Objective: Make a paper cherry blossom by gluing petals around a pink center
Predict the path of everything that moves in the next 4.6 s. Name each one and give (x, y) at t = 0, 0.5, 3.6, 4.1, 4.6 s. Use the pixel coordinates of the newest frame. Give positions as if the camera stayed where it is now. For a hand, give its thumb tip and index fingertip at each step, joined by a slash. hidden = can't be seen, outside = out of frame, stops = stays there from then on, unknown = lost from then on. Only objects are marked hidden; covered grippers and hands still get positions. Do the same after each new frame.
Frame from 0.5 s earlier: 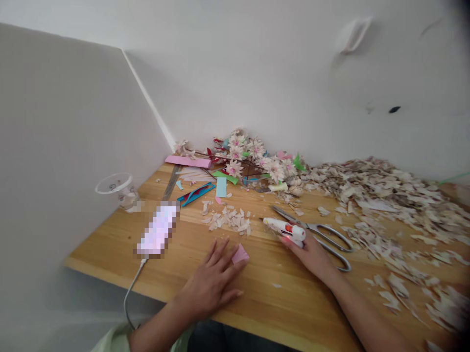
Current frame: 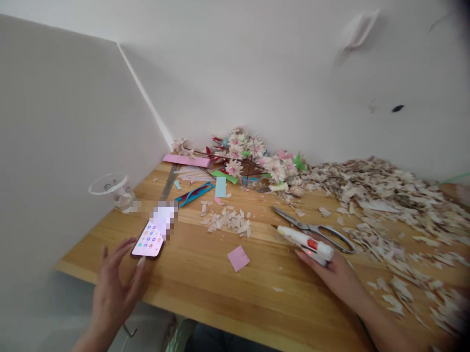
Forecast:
white hot glue gun: (308, 244) (348, 256) hidden hidden hidden
left hand: (146, 261)/(138, 243) (138, 267)/(133, 246) (203, 266)/(208, 245) (243, 273)/(267, 256) (219, 257)/(234, 242)
right hand: (299, 252)/(299, 240) (333, 263)/(333, 253) unknown

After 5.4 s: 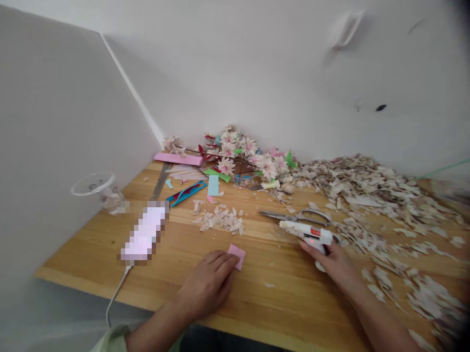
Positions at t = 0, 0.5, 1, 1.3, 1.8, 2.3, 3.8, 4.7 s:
white hot glue gun: (311, 235) (317, 241) (324, 249) (324, 249) (324, 249) (324, 249) (324, 249) (285, 265)

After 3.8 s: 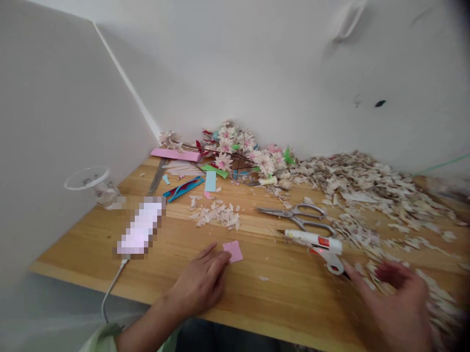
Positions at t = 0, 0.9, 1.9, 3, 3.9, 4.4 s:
white hot glue gun: (318, 244) (280, 259) (272, 263) (268, 260) (269, 259) (267, 255)

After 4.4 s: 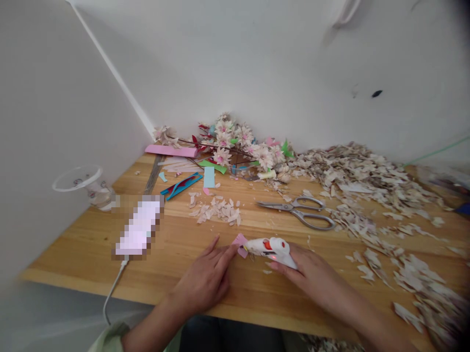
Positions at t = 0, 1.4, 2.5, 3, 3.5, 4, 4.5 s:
white hot glue gun: (269, 249) (278, 250) (303, 231) stops
left hand: (224, 273)/(242, 248) (222, 273)/(241, 249) (212, 265)/(223, 244) (122, 284)/(112, 265) unknown
right hand: (269, 260)/(269, 254) (278, 260)/(281, 259) (310, 241)/(317, 228) (270, 260)/(272, 270) (266, 250)/(268, 263) (250, 259)/(257, 259) (245, 263)/(250, 259)

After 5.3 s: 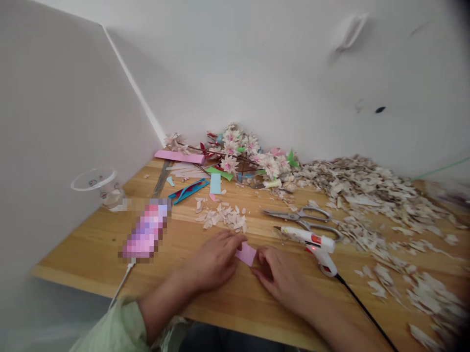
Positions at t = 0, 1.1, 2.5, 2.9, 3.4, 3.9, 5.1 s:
left hand: (232, 260)/(247, 242) (240, 258)/(250, 246) (242, 260)/(250, 249) (241, 260)/(248, 250) (242, 260)/(248, 248) (242, 259)/(248, 246) (237, 253)/(242, 235)
right hand: (257, 266)/(258, 265) (259, 260)/(257, 265) (257, 261)/(256, 264) (256, 261)/(255, 267) (256, 258)/(254, 257) (256, 259)/(258, 251) (258, 256)/(260, 249)

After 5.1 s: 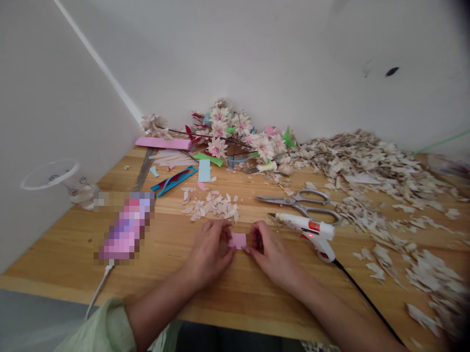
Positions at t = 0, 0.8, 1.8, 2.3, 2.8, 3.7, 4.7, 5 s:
left hand: (227, 246)/(232, 226) (227, 256)/(244, 237) (228, 247)/(231, 228) (230, 245)/(234, 225) (232, 245)/(238, 232) (233, 246)/(233, 219) (234, 240)/(232, 223) (233, 238)/(233, 219)
right hand: (249, 247)/(251, 240) (248, 241)/(253, 231) (245, 248)/(239, 248) (248, 244)/(250, 242) (251, 245)/(250, 241) (249, 243)/(254, 236) (247, 239)/(253, 229) (245, 238)/(252, 227)

